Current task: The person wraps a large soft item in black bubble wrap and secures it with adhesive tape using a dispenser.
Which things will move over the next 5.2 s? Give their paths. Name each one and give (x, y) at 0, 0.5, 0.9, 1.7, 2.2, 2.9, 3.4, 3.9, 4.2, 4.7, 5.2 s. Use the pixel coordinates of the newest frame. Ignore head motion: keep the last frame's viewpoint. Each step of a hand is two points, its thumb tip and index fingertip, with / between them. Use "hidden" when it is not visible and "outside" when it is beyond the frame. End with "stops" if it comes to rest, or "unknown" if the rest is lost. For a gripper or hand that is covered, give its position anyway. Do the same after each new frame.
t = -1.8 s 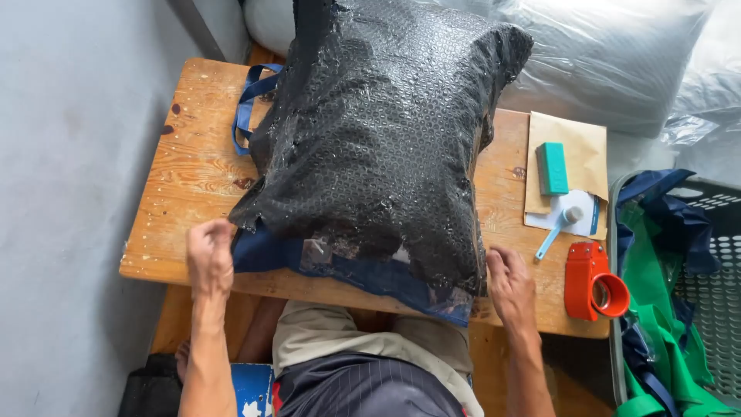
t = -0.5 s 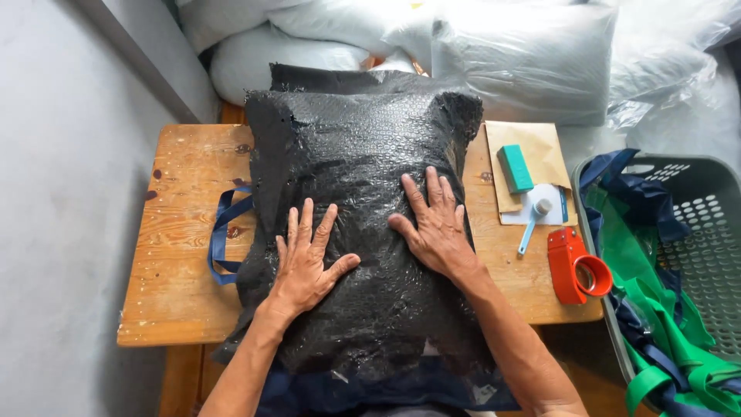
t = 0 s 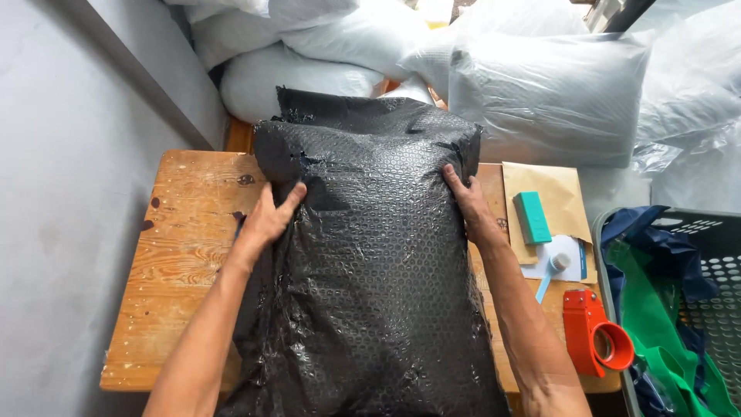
black bubble wrap sheet: (370, 261) (375, 144) (403, 107) (373, 256) (346, 245) (362, 238) (372, 244) (373, 277) (381, 277) (376, 153) (359, 205)
pillow in blue and clear bag: (344, 382) (360, 284) (314, 283) (202, 281) (178, 279) (198, 260) (210, 249) hidden hidden hidden hidden
left hand: (304, 189)/(269, 184) (310, 194)/(292, 203) (277, 281)/(263, 267) (227, 391)/(214, 400) (213, 319)/(206, 313) (241, 209)/(229, 205) (279, 214)/(260, 212) (251, 178)/(254, 181) (289, 166)/(271, 164) (249, 21)/(218, 41) (245, 298)/(236, 293)
right hand: (439, 164)/(466, 175) (500, 55)/(487, 64) (523, 176)/(559, 149) outside/(547, 346) (480, 278)/(482, 275) (470, 186)/(474, 182) (434, 192)/(447, 195) (458, 180)/(463, 189) (449, 147)/(462, 156) (512, 55)/(530, 58) (516, 257)/(531, 236)

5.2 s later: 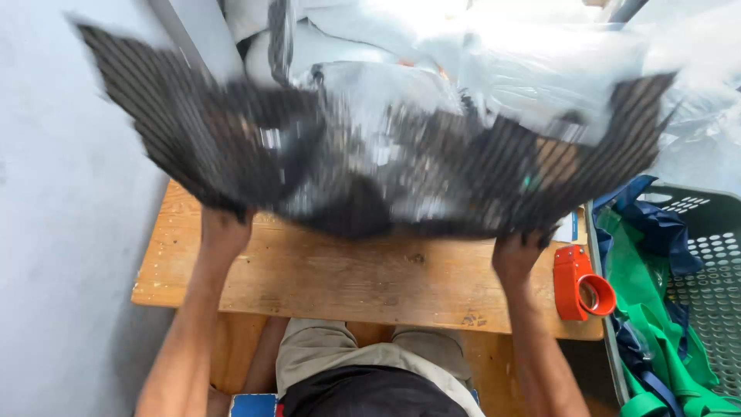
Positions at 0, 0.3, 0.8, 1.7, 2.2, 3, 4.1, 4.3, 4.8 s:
black bubble wrap sheet: (370, 162) (378, 214) (382, 224) (385, 201) (388, 204) (370, 195) (370, 199) (369, 195) (380, 211)
pillow in blue and clear bag: hidden (365, 294) (381, 296) stops
left hand: (270, 220)/(262, 217) (251, 317)/(247, 314) (190, 311)/(185, 291) (265, 232)/(241, 224) (404, 251)/(393, 202) (396, 260)/(383, 211) stops
right hand: (512, 220)/(527, 199) (480, 302)/(488, 284) (529, 314)/(533, 301) (394, 309)/(408, 265) (517, 146)/(517, 145) (493, 98)/(488, 94) (524, 80)/(513, 95) (502, 89)/(511, 81) (501, 137)/(516, 123)

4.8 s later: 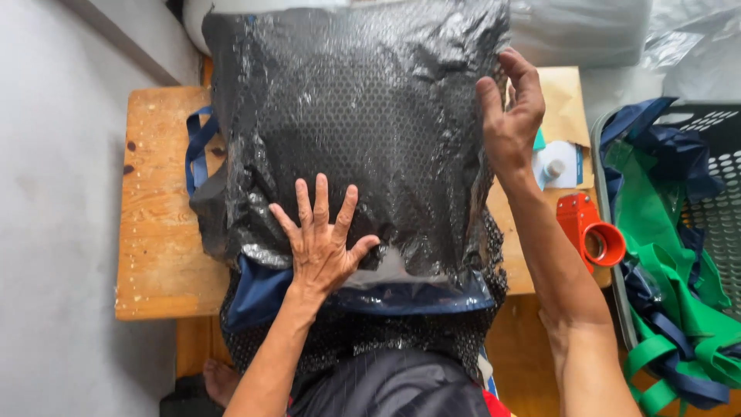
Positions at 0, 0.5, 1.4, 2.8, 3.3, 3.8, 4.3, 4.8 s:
black bubble wrap sheet: (353, 168) (353, 168) (359, 190) (364, 183) (356, 205) (350, 219) (346, 209) (340, 191)
left hand: (380, 244)/(355, 191) (383, 298)/(387, 241) (389, 290)/(387, 231) (376, 320)/(384, 258) (267, 305)/(189, 282) (238, 298)/(221, 271) (246, 284)/(247, 287) (247, 277)/(243, 285)
right hand: (483, 81)/(500, 59) (397, 290)/(406, 273) (417, 358)/(407, 345) (429, 378)/(403, 362) (421, 393)/(413, 384) (303, 343)/(271, 301) (281, 306)/(232, 282) (287, 280)/(261, 276)

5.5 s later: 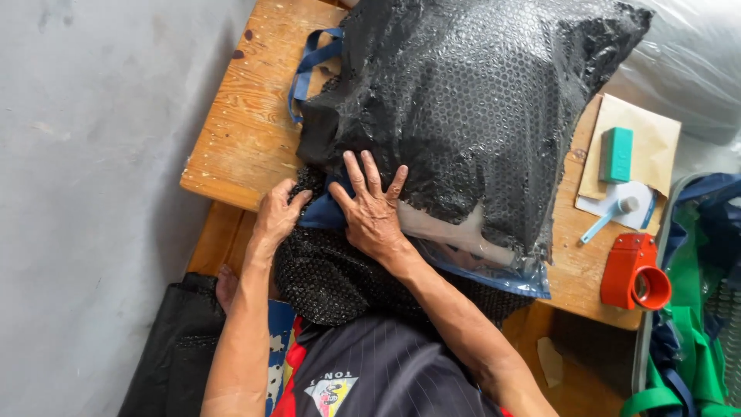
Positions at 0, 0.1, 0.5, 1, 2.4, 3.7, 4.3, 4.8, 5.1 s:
black bubble wrap sheet: (457, 145) (455, 145) (454, 151) (439, 150) (455, 156) stops
left hand: (309, 195)/(301, 197) (313, 208)/(301, 203) (315, 231)/(305, 226) (277, 268)/(278, 256) (243, 218)/(261, 192) (312, 214)/(301, 195) (312, 221)/(306, 186) (340, 219)/(340, 216) (325, 185)/(327, 184)
right hand: (354, 225)/(333, 186) (350, 241)/(326, 182) (369, 218)/(341, 172) (403, 266)/(421, 214) (598, 310)/(593, 292) (529, 273)/(544, 270) (522, 294)/(541, 269) (527, 274)/(523, 268) (530, 249)/(527, 263)

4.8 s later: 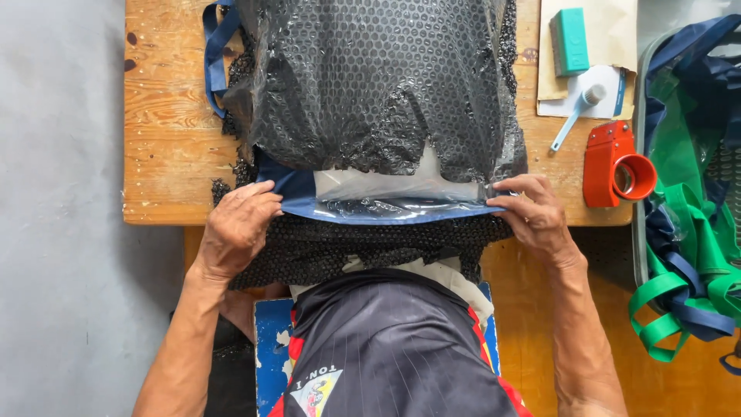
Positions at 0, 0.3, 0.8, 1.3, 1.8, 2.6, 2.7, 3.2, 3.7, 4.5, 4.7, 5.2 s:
black bubble wrap sheet: (380, 104) (380, 104) (380, 104) (380, 104) (380, 104) (380, 104) (380, 104) (380, 104) (380, 104) (380, 104) (380, 104) (379, 133)
left hand: (283, 210)/(282, 208) (261, 178)/(263, 177) (281, 210)/(280, 204) (270, 214)/(267, 197) (256, 195)/(244, 179) (270, 208)/(274, 204) (270, 202)/(273, 201) (269, 189)/(271, 191) (275, 185)/(262, 176) (387, 193)/(372, 191) (389, 184)/(372, 183) (386, 181)/(367, 183)
right hand: (496, 207)/(491, 202) (496, 179)/(498, 194) (498, 179)/(502, 195) (499, 193)/(502, 198) (312, 224)/(302, 208) (312, 203)/(307, 205) (339, 209)/(331, 207) (474, 182)/(491, 189) (480, 177)/(504, 187) (476, 174)/(498, 185) (472, 198)/(519, 180) (398, 270)/(399, 262)

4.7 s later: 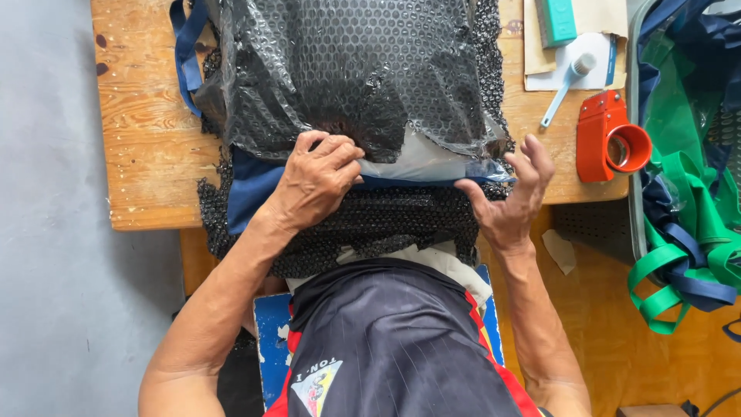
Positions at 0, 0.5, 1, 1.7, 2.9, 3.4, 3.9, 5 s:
black bubble wrap sheet: (353, 93) (360, 120) (359, 111) (353, 87) (357, 49) (364, 35) stops
pillow in blue and clear bag: (373, 171) (372, 176) (371, 171) (256, 173) (236, 173) stops
left hand: (370, 172)/(353, 172) (368, 169)/(347, 172) (367, 169)/(347, 170) (357, 165)/(347, 165) (331, 112)/(331, 99) (337, 83)/(334, 87) (346, 80)/(338, 83) (343, 79)/(338, 80)
right hand: (457, 181)/(504, 159) (389, 259)/(389, 251) (379, 257)/(385, 255) (372, 149)/(370, 152) (474, 125)/(469, 80) (500, 99)/(506, 55) (500, 74)/(526, 14) (459, 102)/(463, 64)

